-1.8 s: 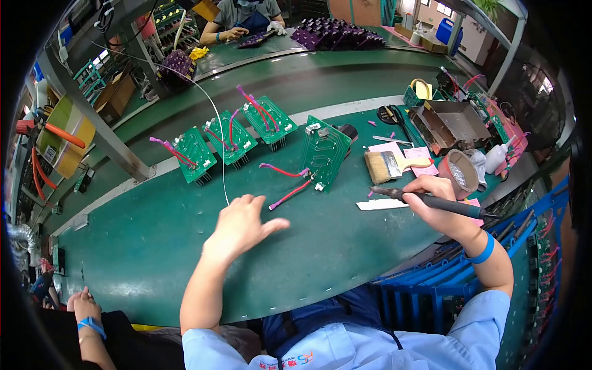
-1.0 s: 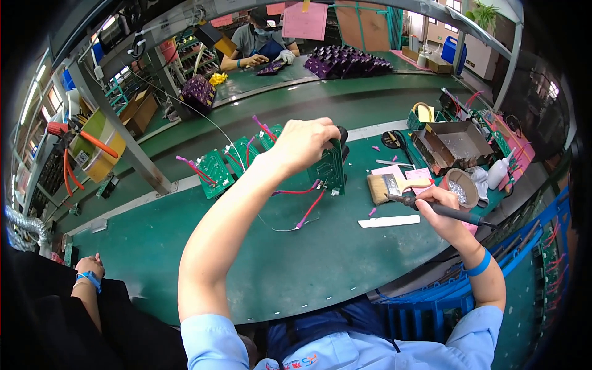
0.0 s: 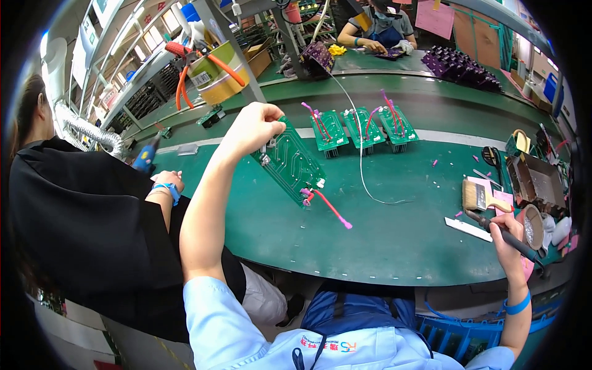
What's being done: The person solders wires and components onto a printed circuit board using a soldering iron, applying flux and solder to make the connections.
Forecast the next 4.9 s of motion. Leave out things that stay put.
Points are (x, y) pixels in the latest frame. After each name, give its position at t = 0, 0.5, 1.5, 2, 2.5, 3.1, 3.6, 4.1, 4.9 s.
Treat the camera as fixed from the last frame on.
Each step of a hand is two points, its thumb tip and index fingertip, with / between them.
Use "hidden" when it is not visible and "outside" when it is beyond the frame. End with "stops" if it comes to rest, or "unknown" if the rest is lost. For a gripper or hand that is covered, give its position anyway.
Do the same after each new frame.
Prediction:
green circuit board with red wires: (289, 162) (278, 210) (284, 208) (290, 210) (290, 212) (287, 210) (282, 210) (296, 207) (294, 208)
black soldering iron: (507, 237) (498, 232) (488, 231) (485, 230) (482, 233) (548, 216) (546, 197) (544, 200) hidden
white-wrapped utility blade: (469, 229) (469, 229) (469, 229) (469, 229) (469, 229) (469, 229) (469, 229) (469, 229) (388, 233)
left hand: (282, 129)/(280, 126) (258, 186)/(258, 186) (265, 178)/(273, 170) (271, 174)/(279, 176) (270, 175)/(279, 179) (267, 176)/(273, 180) (261, 183)/(256, 163) (288, 209)/(274, 178) (296, 217)/(276, 176)
right hand: (492, 226)/(495, 223) (498, 234)/(498, 231) (504, 239)/(502, 234) (499, 240)/(497, 235) (496, 243)/(494, 238) (538, 200)/(539, 199) (556, 200)/(550, 197) (512, 188)/(508, 188) (404, 243)/(393, 233)

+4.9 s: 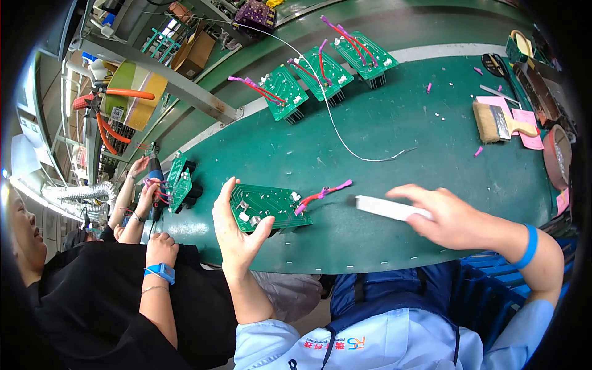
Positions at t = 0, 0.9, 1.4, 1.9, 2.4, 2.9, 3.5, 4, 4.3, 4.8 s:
green circuit board with red wires: (268, 207) (266, 209) (265, 218) (279, 248) (262, 248) (250, 241) (252, 237) (255, 238) (255, 243) (261, 256)
white-wrapped utility blade: (390, 209) (332, 210) (330, 219) (340, 234) (369, 217) (422, 201) stops
left hand: (272, 219)/(231, 181) (268, 219)/(230, 183) (276, 234)/(233, 200) (312, 272)/(264, 266) (284, 276)/(223, 264) (255, 266)/(206, 246) (270, 255)/(212, 241) (288, 255)/(226, 243) (296, 258)/(235, 250) (292, 266)/(256, 263)
right hand: (415, 219)/(397, 205) (352, 212)/(336, 203) (349, 223)/(338, 218) (359, 246)/(340, 225) (394, 228)/(379, 213) (452, 211)/(446, 193) (371, 368)/(366, 361) (368, 320)/(378, 314) (288, 213)/(277, 194) (348, 231)/(324, 227)

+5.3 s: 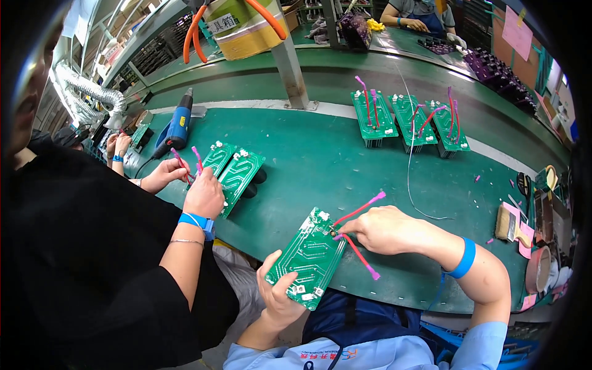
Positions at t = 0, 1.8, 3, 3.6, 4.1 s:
green circuit board with red wires: (308, 257) (354, 193) (210, 124) stops
green circuit board with red wires: (449, 127) (456, 148) (465, 173) (465, 179) (455, 239)
white-wrapped utility blade: (451, 258) (451, 258) (441, 276) (453, 278) (453, 278)
left hand: (317, 279)/(292, 272) (272, 206)/(288, 192) (255, 230)/(239, 213) (413, 243)/(420, 230) (429, 264)/(450, 221)
right hand: (361, 236)/(342, 233) (464, 147)/(465, 147) (448, 288)/(450, 277) (473, 189)/(473, 187) (476, 247)/(475, 243)

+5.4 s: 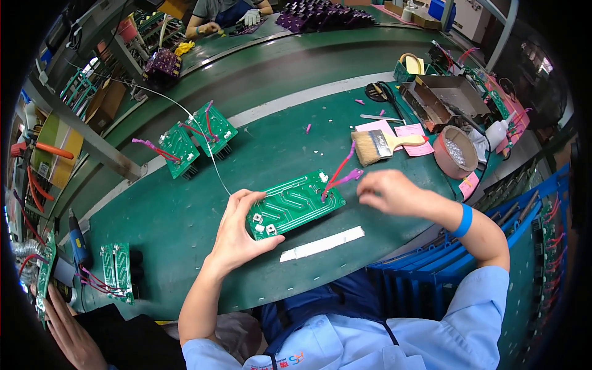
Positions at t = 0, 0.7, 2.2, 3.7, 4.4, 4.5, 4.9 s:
green circuit board with red wires: (294, 205) (300, 177) (289, 182) (302, 190) (310, 186) (305, 180) (313, 181)
white-wrapped utility blade: (323, 244) (384, 242) (360, 246) (337, 248) (344, 240) (343, 233) (351, 230)
left hand: (278, 240)/(262, 194) (294, 189)/(263, 135) (294, 206)/(293, 152) (304, 197)/(299, 161) (309, 187)/(304, 155) (308, 181)/(301, 150) (314, 183)/(309, 152)
right hand: (359, 206)/(358, 197) (411, 242)/(401, 226) (348, 262)/(346, 246) (329, 253)/(326, 247) (326, 240)/(330, 236) (324, 235)/(327, 232) (331, 232)/(336, 230)

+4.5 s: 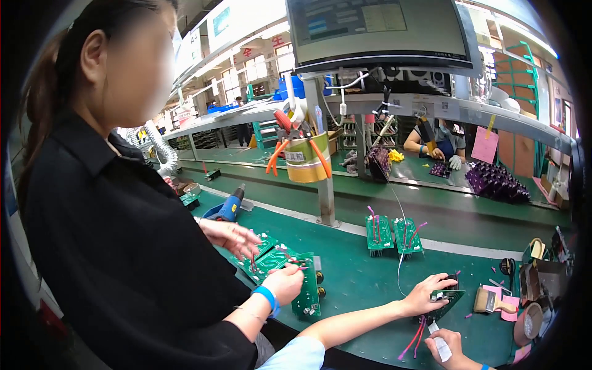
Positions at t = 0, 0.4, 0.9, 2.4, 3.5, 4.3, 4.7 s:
green circuit board with red wires: (443, 301) (447, 303) (439, 298) (443, 301) (440, 291) (438, 286) (439, 286)
white-wrapped utility blade: (440, 343) (445, 345) (434, 349) (433, 347) (468, 336) (466, 330) (466, 330)
left hand: (444, 303)/(454, 281) (447, 305)/(457, 284) (439, 299)/(448, 277) (442, 304)/(453, 283) (439, 295)/(448, 275) (437, 289)/(443, 269) (437, 289)/(444, 270)
right hand: (428, 340)/(430, 340) (433, 341)/(436, 342) (426, 342)/(429, 342) (424, 342)/(429, 341) (465, 334)/(464, 325) (423, 318)/(424, 319) (425, 314)/(425, 317)

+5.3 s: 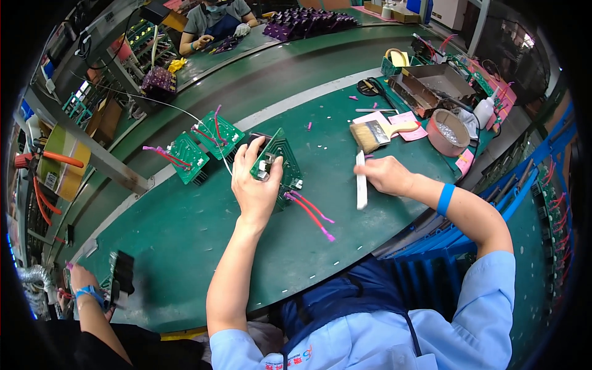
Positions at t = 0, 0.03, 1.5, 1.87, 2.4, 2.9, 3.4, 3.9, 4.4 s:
white-wrapped utility blade: (361, 179) (360, 173) (324, 206) (326, 210) (330, 224) (339, 229) (353, 178) stops
right hand: (366, 177)/(357, 173) (360, 176)/(354, 170) (304, 199)/(302, 191) (305, 203)/(303, 195) (311, 212)/(308, 203) (319, 219)/(314, 211) (307, 201)/(309, 201) (299, 195)/(302, 195) (295, 196)/(299, 198)

